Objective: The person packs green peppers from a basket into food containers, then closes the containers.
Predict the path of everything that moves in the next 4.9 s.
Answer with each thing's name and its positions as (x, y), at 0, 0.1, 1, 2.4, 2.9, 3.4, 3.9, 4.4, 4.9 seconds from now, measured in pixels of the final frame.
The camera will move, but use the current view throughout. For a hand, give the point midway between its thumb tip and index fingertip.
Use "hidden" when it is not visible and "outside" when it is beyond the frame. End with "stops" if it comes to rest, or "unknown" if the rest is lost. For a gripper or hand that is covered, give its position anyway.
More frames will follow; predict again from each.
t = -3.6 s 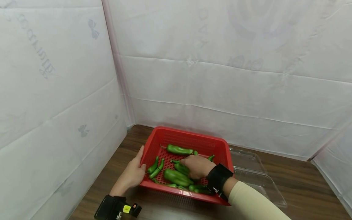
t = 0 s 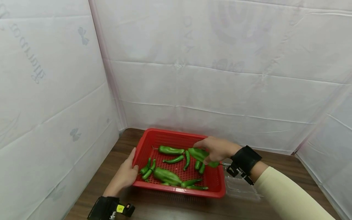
large green pepper: (202, 156) (205, 156) (223, 154) (243, 159) (243, 162) (242, 167) (242, 173) (240, 175) (239, 176)
right hand: (194, 158) (196, 157) (214, 154) (233, 158) (233, 161) (233, 166) (232, 171) (231, 174) (229, 175)

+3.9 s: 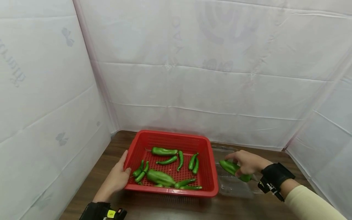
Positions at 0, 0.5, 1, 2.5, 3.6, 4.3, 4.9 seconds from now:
large green pepper: (235, 170) (233, 173) (231, 173) (231, 180) stops
right hand: (225, 169) (224, 173) (223, 174) (223, 180) (223, 183) stops

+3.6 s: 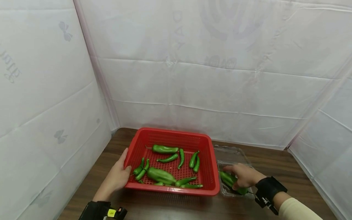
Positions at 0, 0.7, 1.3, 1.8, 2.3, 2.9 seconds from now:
right hand: (223, 182) (223, 182) (222, 182) (223, 172) (200, 154) (176, 153)

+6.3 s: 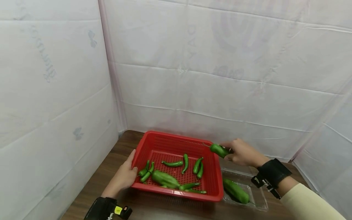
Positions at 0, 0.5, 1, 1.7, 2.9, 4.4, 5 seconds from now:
long green pepper with thin stem: (222, 151) (234, 157) (239, 168) (241, 183) (238, 192) (235, 193) (234, 193)
right hand: (217, 155) (229, 161) (234, 172) (238, 188) (233, 195) stops

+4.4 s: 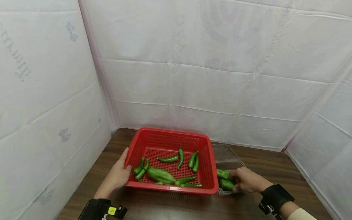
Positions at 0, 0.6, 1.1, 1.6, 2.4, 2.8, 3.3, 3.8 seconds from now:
right hand: (227, 188) (227, 188) (228, 189) (226, 185) (220, 164) (213, 155) (200, 148) unknown

